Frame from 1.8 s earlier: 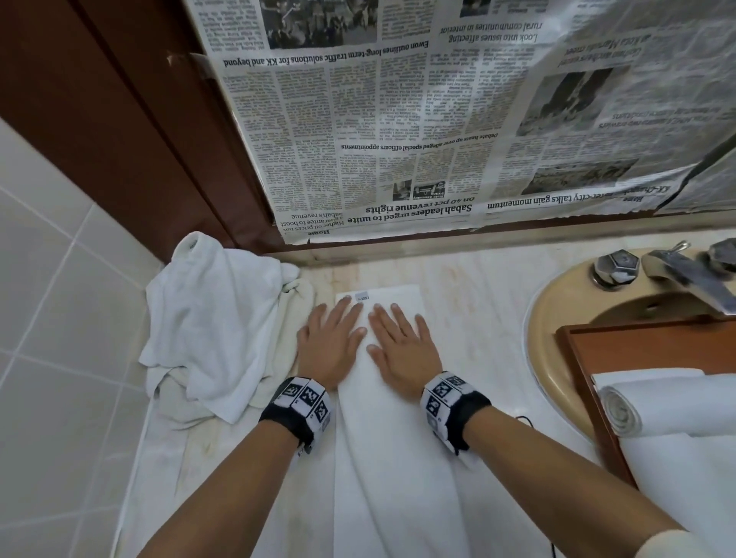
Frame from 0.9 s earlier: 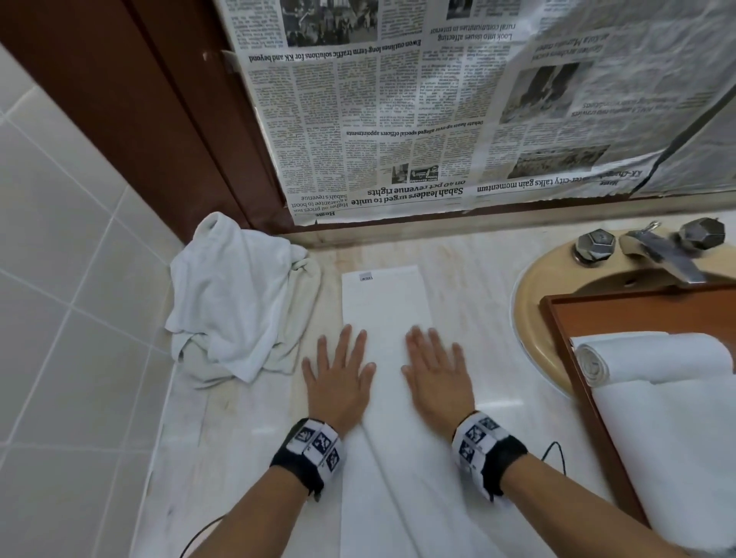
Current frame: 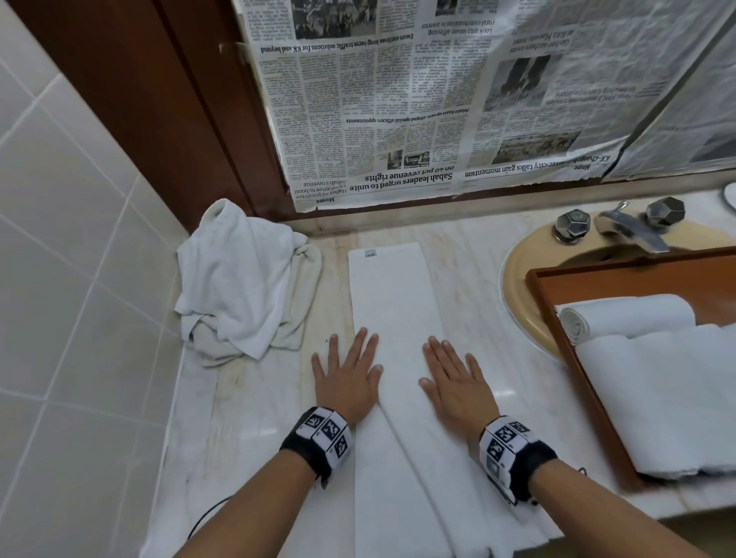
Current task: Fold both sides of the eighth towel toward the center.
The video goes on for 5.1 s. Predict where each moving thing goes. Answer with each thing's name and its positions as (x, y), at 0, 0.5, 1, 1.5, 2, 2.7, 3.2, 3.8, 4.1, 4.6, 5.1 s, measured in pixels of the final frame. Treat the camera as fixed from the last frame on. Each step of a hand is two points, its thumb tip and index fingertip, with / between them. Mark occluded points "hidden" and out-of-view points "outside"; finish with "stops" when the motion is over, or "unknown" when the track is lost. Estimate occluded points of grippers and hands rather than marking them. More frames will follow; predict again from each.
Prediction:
white towel with small label: (405, 408) (409, 373) (416, 394) (410, 398) (403, 390) (401, 387) (394, 391) (402, 389) (402, 391) (413, 373) (422, 365)
left hand: (377, 364)/(372, 333) (373, 309)/(368, 285) (388, 341)/(391, 324) (374, 340)/(376, 337) (350, 359)/(356, 351) (353, 370)/(354, 361) (378, 345)/(375, 319) (370, 392)/(368, 360) (372, 407)/(368, 372) (382, 337)/(371, 311) (400, 365)/(399, 361)
right hand: (428, 378)/(428, 344) (418, 318)/(419, 291) (439, 354)/(441, 339) (434, 384)/(440, 387) (368, 430)/(374, 431) (361, 455)/(364, 452) (387, 357)/(386, 326) (431, 384)/(426, 351) (425, 405)/(418, 371) (429, 326)/(427, 300) (468, 376)/(468, 355)

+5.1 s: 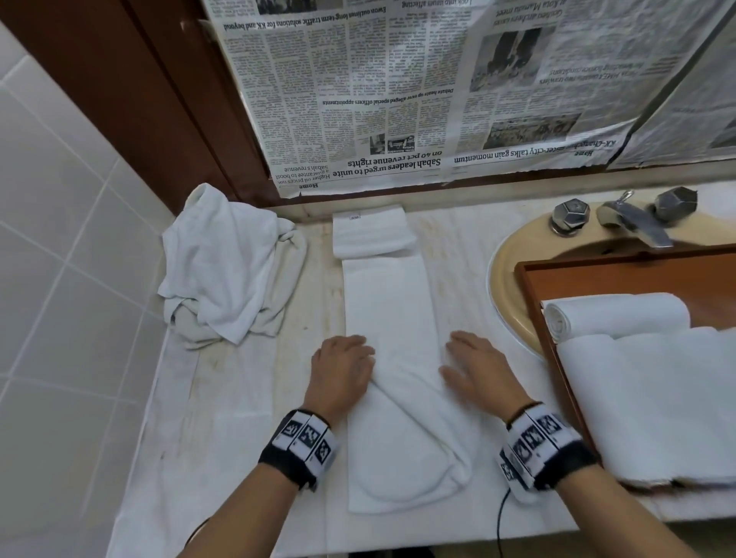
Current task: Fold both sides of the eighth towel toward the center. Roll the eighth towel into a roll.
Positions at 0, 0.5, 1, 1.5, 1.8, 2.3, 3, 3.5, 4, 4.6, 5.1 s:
white towel with small label: (397, 357) (392, 368) (384, 386) (387, 381) (386, 375) (386, 372) (385, 378) (387, 378) (399, 382) (398, 379) (394, 365)
left hand: (372, 356)/(374, 352) (363, 382)/(369, 379) (350, 404)/(357, 401) (338, 440)/(350, 423) (355, 464)/(358, 442) (367, 457)/(363, 417) (340, 459)/(335, 415) (384, 557)/(379, 502) (385, 525)/(386, 512) (398, 525)/(390, 504) (367, 451)/(365, 449)
right hand: (443, 370)/(447, 348) (449, 422)/(450, 406) (396, 466)/(403, 467) (359, 507)/(362, 503) (415, 475)/(414, 461) (397, 468)/(402, 426) (440, 464)/(445, 416) outside/(432, 514) (458, 507)/(458, 516) (456, 538)/(460, 512) (447, 449)/(451, 436)

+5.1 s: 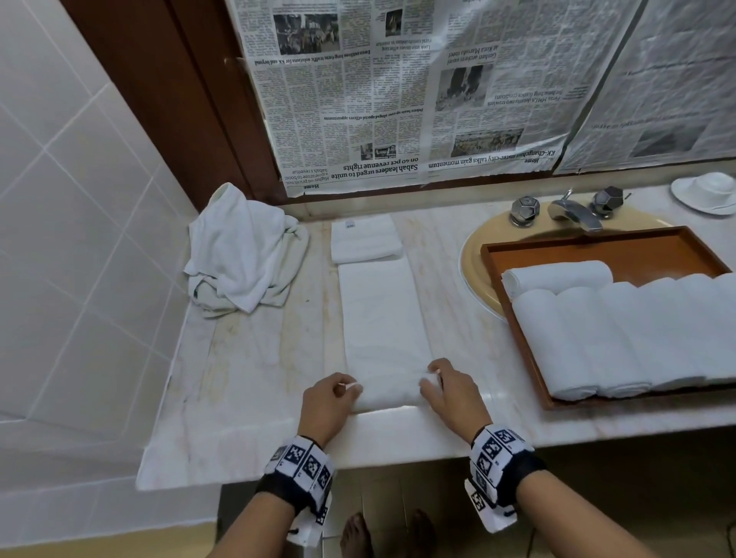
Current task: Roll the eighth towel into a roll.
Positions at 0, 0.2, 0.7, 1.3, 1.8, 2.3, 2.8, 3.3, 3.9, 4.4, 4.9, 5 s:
white towel with small label: (381, 316) (381, 318) (379, 325) (382, 330) (384, 331) (384, 337) (386, 341) (387, 341) (387, 346) (393, 353) stops
left hand: (359, 385)/(357, 385) (359, 393)/(363, 386) (362, 411)/(367, 389) (361, 386)/(359, 376) (361, 385)/(365, 371) (387, 409)/(378, 378) (363, 382)/(355, 379) (366, 377)/(360, 369) (372, 391)/(364, 378) (375, 392)/(369, 380) (369, 374)/(351, 385) (370, 377)/(352, 370)
right hand: (424, 381)/(428, 374) (427, 400)/(425, 392) (420, 400)/(420, 395) (420, 375)/(425, 378) (414, 375)/(409, 370) (419, 418)/(420, 406) (409, 374)/(418, 382) (415, 381)/(413, 373) (422, 409)/(414, 379) (427, 377)/(424, 386) (419, 389)/(421, 370) (420, 390)/(421, 371)

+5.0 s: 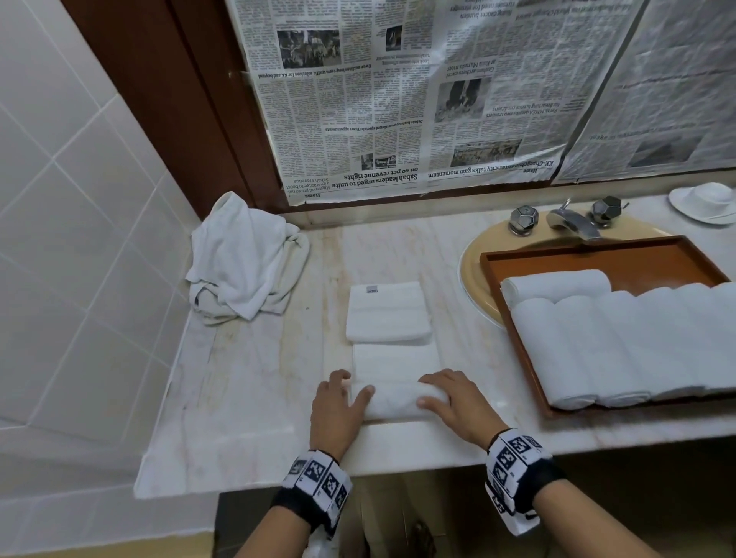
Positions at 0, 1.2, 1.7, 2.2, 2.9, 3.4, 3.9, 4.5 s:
white towel with small label: (393, 366) (396, 376) (393, 373) (396, 374) (399, 384) (396, 386) stops
left hand: (369, 385)/(351, 378) (387, 391)/(374, 378) (383, 380)/(372, 379) (390, 415)/(378, 386) (387, 433)/(379, 401) (390, 415)/(364, 384) (381, 401)/(368, 400) (386, 421)/(373, 385)
right hand: (419, 399)/(420, 380) (411, 392)/(413, 382) (410, 385)/(416, 369) (410, 413)/(412, 387) (415, 412)/(431, 402) (409, 424)/(416, 394) (410, 430)/(417, 387) (411, 404)/(417, 381)

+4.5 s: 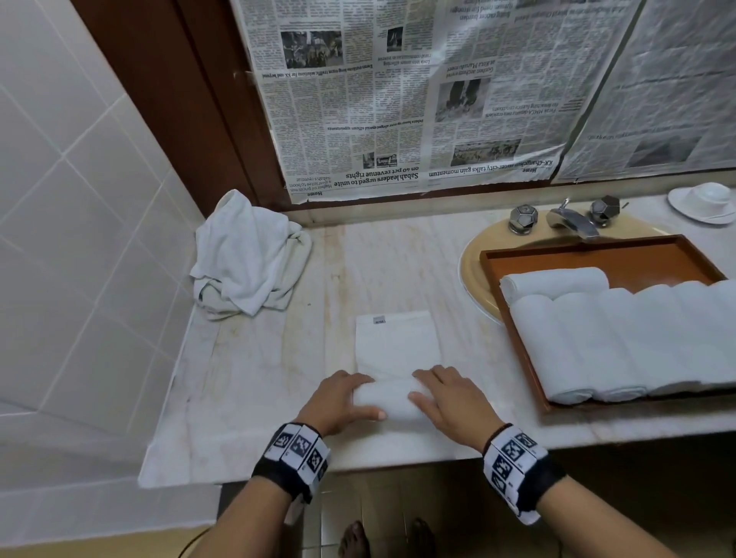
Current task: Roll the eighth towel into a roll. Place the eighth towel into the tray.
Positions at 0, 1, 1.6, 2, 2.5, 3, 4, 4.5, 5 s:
white towel with small label: (394, 383) (396, 376) (393, 377) (392, 367) (393, 358) (397, 376) (533, 259) (538, 264) (531, 264)
left hand: (386, 413)/(374, 379) (390, 391)/(365, 357) (374, 359)/(352, 365) (387, 376)/(370, 355) (381, 337)/(361, 356) (384, 346)/(364, 362) (512, 240)/(504, 242) (516, 241)/(509, 254) (503, 242)/(502, 256)
right hand: (410, 397)/(417, 375) (409, 403)/(419, 386) (406, 399)/(412, 364) (405, 374)/(415, 340) (402, 348)/(419, 347) (402, 363)/(418, 357) (557, 238)/(555, 231) (556, 239)/(558, 244) (560, 239)/(577, 244)

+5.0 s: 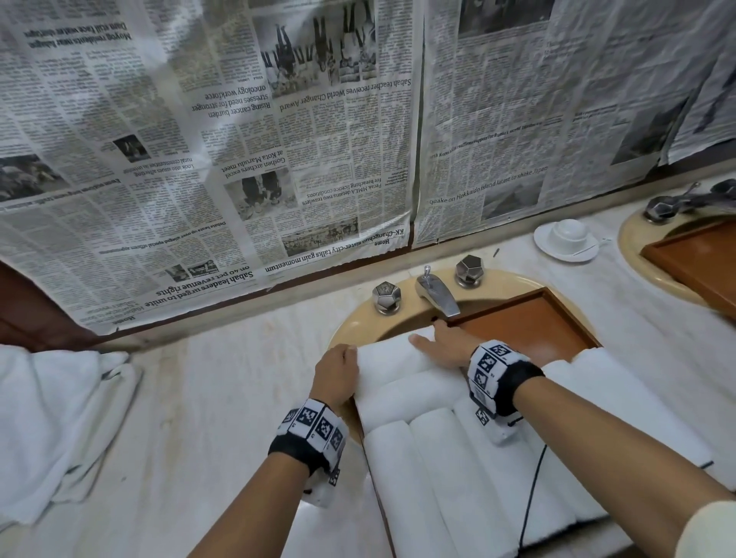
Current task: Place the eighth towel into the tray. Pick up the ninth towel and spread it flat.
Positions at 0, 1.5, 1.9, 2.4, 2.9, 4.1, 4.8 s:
loose white towel: (40, 426) (40, 426) (40, 426) (37, 421) (30, 419) outside outside
left hand: (350, 349)/(356, 363) (56, 532)/(44, 500) (12, 531)/outside (20, 471)/outside outside outside outside
right hand: (414, 332)/(441, 324) (108, 525)/(150, 446) (42, 520)/(78, 453) (30, 480)/(47, 432) (39, 458)/(43, 458) outside outside

